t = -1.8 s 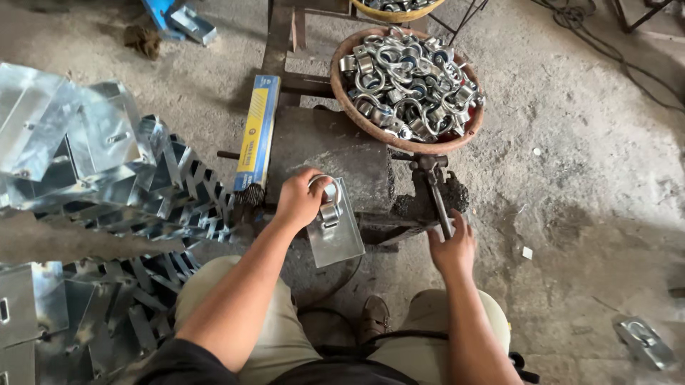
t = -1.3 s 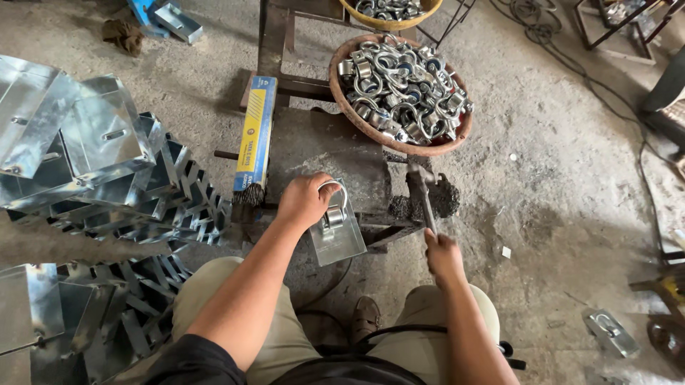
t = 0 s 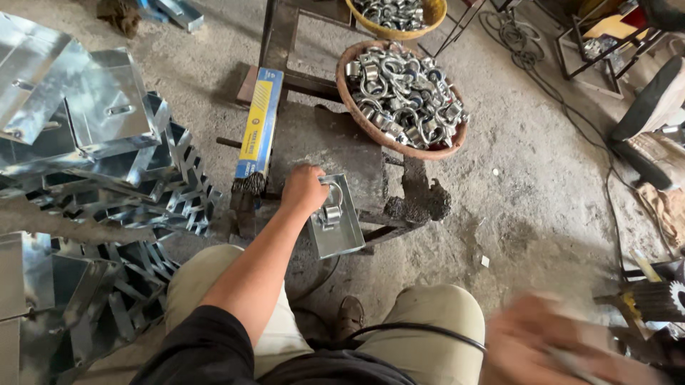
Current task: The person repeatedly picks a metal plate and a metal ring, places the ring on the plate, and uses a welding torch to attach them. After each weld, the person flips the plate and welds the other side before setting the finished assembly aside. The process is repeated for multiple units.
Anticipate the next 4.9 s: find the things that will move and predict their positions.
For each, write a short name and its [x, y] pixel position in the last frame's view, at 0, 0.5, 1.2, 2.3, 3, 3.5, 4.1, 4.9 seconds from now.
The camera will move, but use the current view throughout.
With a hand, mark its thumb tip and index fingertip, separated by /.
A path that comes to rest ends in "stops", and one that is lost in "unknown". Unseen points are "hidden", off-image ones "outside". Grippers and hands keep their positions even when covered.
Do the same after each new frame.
slotted galvanized metal plate: [335, 219] [335, 225] [341, 167] stops
metal-handled hammer: [573, 366] [421, 223] [430, 200] [444, 206] stops
black welding electrode holder with cable: [491, 354] [491, 354] [491, 354] [505, 324] [400, 206] [397, 205] [391, 204] [390, 205]
left hand: [325, 185]/[323, 174] [332, 192]/[330, 182] [340, 195]/[338, 180] [342, 154]/[344, 148] [338, 154]/[340, 149] stops
right hand: [574, 321]/[548, 308] [410, 276]/[406, 278] [420, 234]/[435, 223] [525, 319]/[509, 316] [371, 225]/[393, 198] [367, 226]/[391, 198] [361, 228]/[386, 199] [360, 230]/[386, 198]

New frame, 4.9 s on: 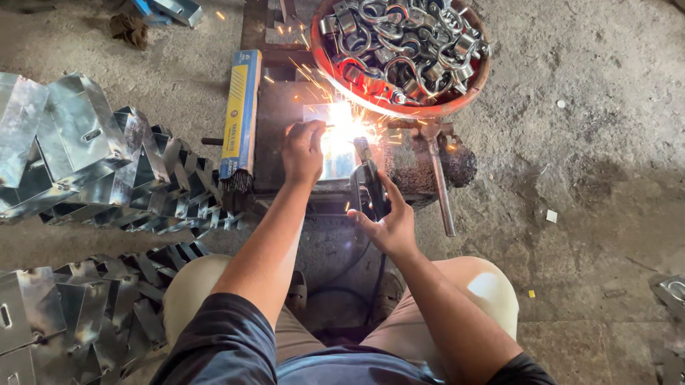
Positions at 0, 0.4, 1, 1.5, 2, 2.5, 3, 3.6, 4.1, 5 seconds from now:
slotted galvanized metal plate: [330, 141] [330, 141] [330, 141] [330, 141] [330, 141] [308, 134] [296, 141] [308, 128] [316, 148] [318, 149]
shiny metal ring with bracket: hidden hidden hidden hidden hidden [306, 155] [293, 160] [306, 147] hidden hidden
metal-handled hammer: [438, 174] [438, 174] [438, 174] [438, 174] [438, 174] [438, 174] [438, 174] [438, 174] [438, 174] [413, 177]
black welding electrode holder with cable: [368, 184] [368, 187] [374, 184] [373, 185] [415, 172] [435, 175] [417, 176] [430, 177] [535, 311] [535, 333]
left hand: [319, 129]/[322, 124] [318, 129]/[320, 123] [323, 131]/[320, 125] [323, 131]/[318, 128] [363, 177]/[299, 157] [276, 167]/[309, 155] [262, 180]/[320, 172] [272, 164]/[297, 150] [305, 171]/[311, 83] [309, 168]/[316, 96]
right hand: [349, 214]/[380, 172] [351, 213]/[380, 172] [360, 207]/[386, 171] [358, 208]/[384, 172] [400, 183]/[420, 157] [425, 196]/[436, 156] [412, 202]/[417, 155] [427, 190]/[426, 165] [561, 314]/[531, 313] [422, 221]/[433, 190]

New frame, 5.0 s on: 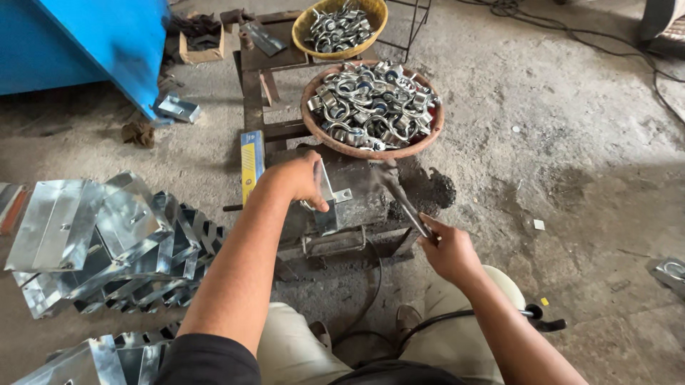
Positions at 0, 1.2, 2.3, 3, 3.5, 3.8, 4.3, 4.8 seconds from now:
slotted galvanized metal plate: [324, 197] [333, 197] [298, 177] [336, 208] stops
metal-handled hammer: [406, 203] [427, 206] stops
black welding electrode holder with cable: [544, 321] [544, 321] [544, 321] [457, 227] [386, 232] [379, 231] stops
left hand: [321, 212]/[316, 156] [332, 209]/[331, 162] [271, 212]/[311, 196] [314, 245]/[295, 193] [308, 251]/[293, 199] stops
right hand: [422, 238]/[425, 213] [439, 233]/[431, 210] [555, 293]/[538, 306] [490, 225]/[462, 224] [380, 252]/[391, 230] [370, 254]/[383, 229] [379, 252]/[383, 230] [375, 249]/[380, 230]

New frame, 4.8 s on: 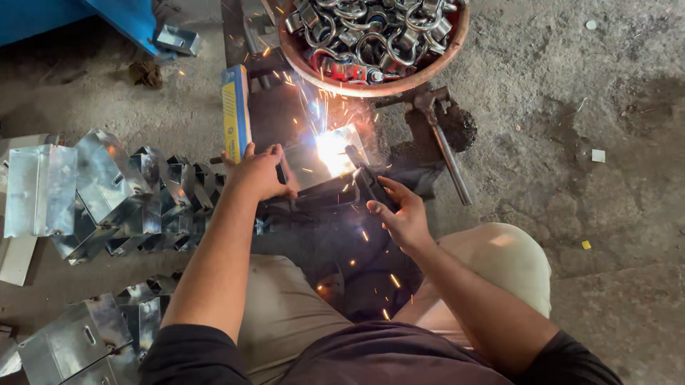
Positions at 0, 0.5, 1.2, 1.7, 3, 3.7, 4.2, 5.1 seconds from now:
black welding electrode holder with cable: [370, 186] [368, 186] [364, 186] [407, 181] [321, 200] [325, 199] [327, 199] [397, 165]
left hand: [294, 202]/[278, 145] [293, 203]/[277, 149] [291, 202]/[275, 147] [342, 215]/[332, 201] [392, 279]/[394, 271] [390, 276]/[390, 268] [396, 280]/[390, 266] [389, 283]/[388, 259]
right hand: [368, 204]/[379, 179] [370, 204]/[376, 180] [367, 207]/[375, 181] [417, 189]/[405, 179] [341, 219]/[329, 199] [343, 218]/[334, 198] [344, 219]/[335, 197] [418, 171]/[407, 156]

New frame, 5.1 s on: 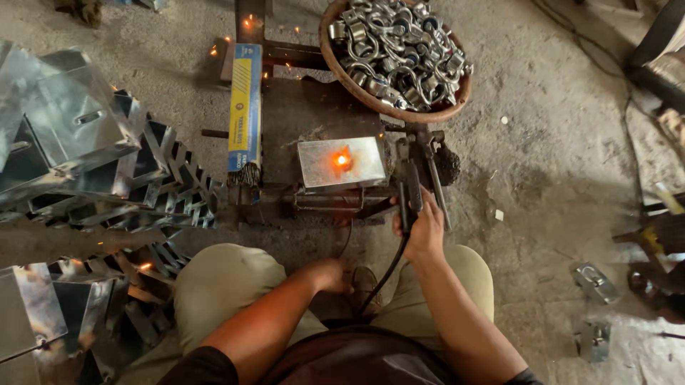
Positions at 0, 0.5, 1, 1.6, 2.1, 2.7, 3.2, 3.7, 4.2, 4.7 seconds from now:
slotted galvanized metal plate: [341, 161] [341, 161] [341, 161] [341, 161] [341, 161] [335, 163] [487, 223] [591, 298] stops
black welding electrode holder with cable: [408, 185] [371, 195] [362, 204] [362, 203] [416, 205] [490, 311] [494, 299] stops
slotted galvanized metal plate: [18, 310] [18, 310] [18, 310] [18, 310] [18, 310] [18, 310] [18, 310] [18, 310] [18, 310] outside
left hand: [354, 295]/[351, 273] [343, 295]/[344, 278] [337, 297]/[332, 281] [344, 298]/[345, 279] [352, 261]/[345, 255] [302, 197]/[298, 142] [458, 237]/[514, 210] [514, 277]/[521, 245] [192, 201]/[169, 184] outside
right hand: [423, 194]/[411, 180] [377, 210]/[380, 188] [364, 223]/[369, 197] [367, 220]/[368, 196] [443, 209]/[413, 203] [513, 312]/[486, 311] [528, 346]/[523, 354] [549, 355]/[544, 362] [444, 209]/[441, 208] [359, 209]/[359, 208]

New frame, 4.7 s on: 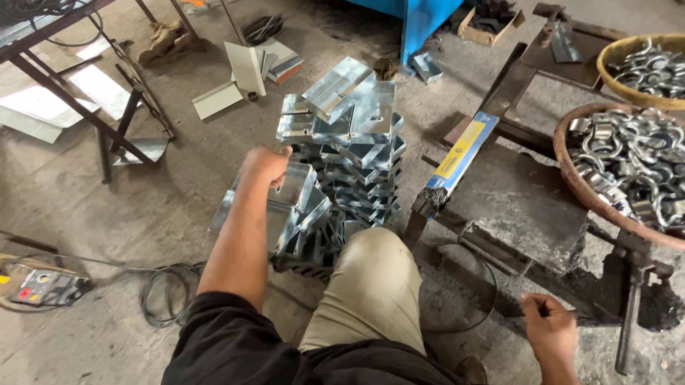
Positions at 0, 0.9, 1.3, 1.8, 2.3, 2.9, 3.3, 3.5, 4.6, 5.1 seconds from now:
metal-handled hammer: [633, 299] [633, 299] [633, 299] [633, 299] [633, 299] [633, 299] [633, 299] [633, 299] outside hidden
slotted galvanized metal plate: [287, 183] [464, 203] [528, 259] [500, 235] [504, 264] stops
shiny metal ring with bracket: hidden hidden hidden hidden hidden outside [535, 254] [527, 253] [512, 243] [511, 241]
left hand: [289, 150]/[279, 172] [440, 187]/[430, 202] [518, 247]/[503, 246] [507, 252]/[492, 253] [612, 241]/[592, 232] outside [546, 238]/[549, 239] [534, 238]/[541, 238] [520, 229]/[519, 225] [517, 225]/[516, 224]
right hand: [524, 295]/[525, 297] [513, 298]/[516, 298] [535, 301]/[534, 305] [522, 282]/[525, 280] [514, 279]/[527, 282] [566, 285]/[588, 283] [526, 287]/[575, 281] [528, 292]/[575, 284] [671, 379]/[642, 380] [572, 343]/[567, 352]

